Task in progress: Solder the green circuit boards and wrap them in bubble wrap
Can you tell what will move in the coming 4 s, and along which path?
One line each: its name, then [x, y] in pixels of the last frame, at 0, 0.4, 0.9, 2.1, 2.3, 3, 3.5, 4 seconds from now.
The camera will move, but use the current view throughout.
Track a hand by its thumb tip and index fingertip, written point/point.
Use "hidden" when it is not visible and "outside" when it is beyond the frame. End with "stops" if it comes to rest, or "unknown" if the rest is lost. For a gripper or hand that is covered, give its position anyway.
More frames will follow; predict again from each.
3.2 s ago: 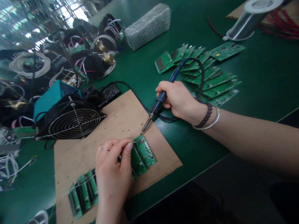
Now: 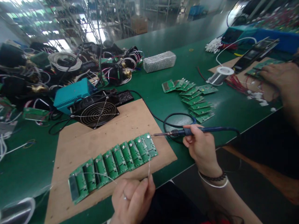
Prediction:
blue soldering iron: [188, 132] [188, 132] [187, 132] [188, 132] [188, 132] [188, 132] [191, 132] [199, 148]
thin solder wire: [117, 183] [118, 181] [119, 179] [119, 180] [119, 180] [120, 179] [118, 182] [115, 200]
left hand: [146, 175]/[147, 183] [145, 172]/[148, 180] [146, 168]/[148, 176] [146, 168]/[149, 175] [145, 169]/[148, 177] [148, 166]/[150, 174] [146, 176]/[149, 183] [146, 197]/[145, 206]
right hand: [191, 124]/[186, 128] [190, 125]/[186, 129] [188, 125]/[185, 129] [190, 125]/[186, 128] [190, 125]/[187, 128] [188, 125]/[185, 129] [193, 125]/[189, 128] [203, 140]/[198, 144]

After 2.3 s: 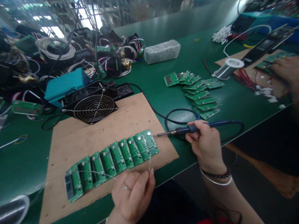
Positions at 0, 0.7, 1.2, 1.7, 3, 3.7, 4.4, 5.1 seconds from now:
blue soldering iron: [192, 129] [191, 129] [195, 129] [203, 147] [200, 145] [202, 145] [209, 147] [203, 164]
thin solder wire: [117, 180] [118, 178] [116, 182] [113, 199] [119, 192] [120, 191] [117, 197] [116, 194]
left hand: [145, 168]/[148, 176] [148, 165]/[150, 173] [146, 175]/[149, 184] [145, 195]/[144, 206] [151, 184]/[151, 190] [152, 181]/[152, 187] [146, 189]/[149, 198] [148, 184]/[148, 192]
right hand: [194, 121]/[190, 125] [192, 122]/[189, 126] [197, 122]/[193, 125] [208, 139]/[202, 142] [202, 136]/[198, 142] [204, 137]/[199, 142] [212, 140]/[207, 146] [205, 157]/[198, 160]

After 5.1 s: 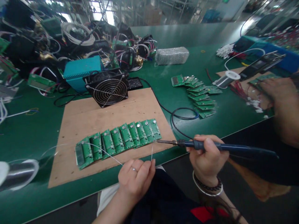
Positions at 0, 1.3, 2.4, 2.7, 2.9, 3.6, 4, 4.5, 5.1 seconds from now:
blue soldering iron: [200, 145] [203, 150] [194, 153] [194, 153] [197, 154] [200, 153] [193, 155] [185, 158] [184, 160]
thin solder wire: [123, 165] [120, 167] [120, 165] [121, 165] [120, 165] [114, 166] stops
left hand: [151, 160]/[151, 166] [146, 164]/[148, 173] [147, 159]/[147, 167] [147, 157]/[148, 165] [146, 160]/[147, 168] [138, 161]/[139, 170] [139, 160]/[139, 167] stops
right hand: [202, 140]/[196, 142] [207, 146]/[201, 147] [198, 150]/[191, 150] [198, 151]/[190, 151] [203, 151]/[195, 150] [207, 151]/[199, 151] [199, 151]/[191, 151] [189, 156]/[181, 152] [188, 159]/[179, 154]

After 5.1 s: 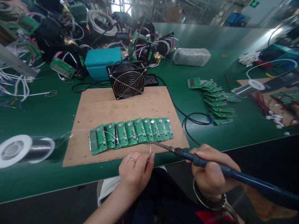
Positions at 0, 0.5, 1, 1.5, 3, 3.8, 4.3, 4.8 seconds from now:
blue soldering iron: [202, 162] [204, 162] [206, 164] [176, 154] [200, 173] [203, 173] [195, 170] [190, 167]
thin solder wire: [125, 155] [125, 155] [125, 154] [130, 159] [81, 170] [84, 168] [114, 164] [114, 156]
left hand: [151, 153]/[150, 159] [151, 153]/[150, 159] [152, 153]/[150, 158] [166, 176]/[162, 173] [94, 174]/[94, 168] [95, 169]/[96, 165] [127, 164]/[131, 165] [130, 157]/[131, 161]
right hand: [206, 161]/[197, 155] [211, 163]/[201, 155] [217, 165]/[204, 157] [169, 166]/[169, 166] [202, 174]/[196, 165] [207, 174]/[202, 169] [200, 176]/[193, 165] [194, 171]/[187, 162]

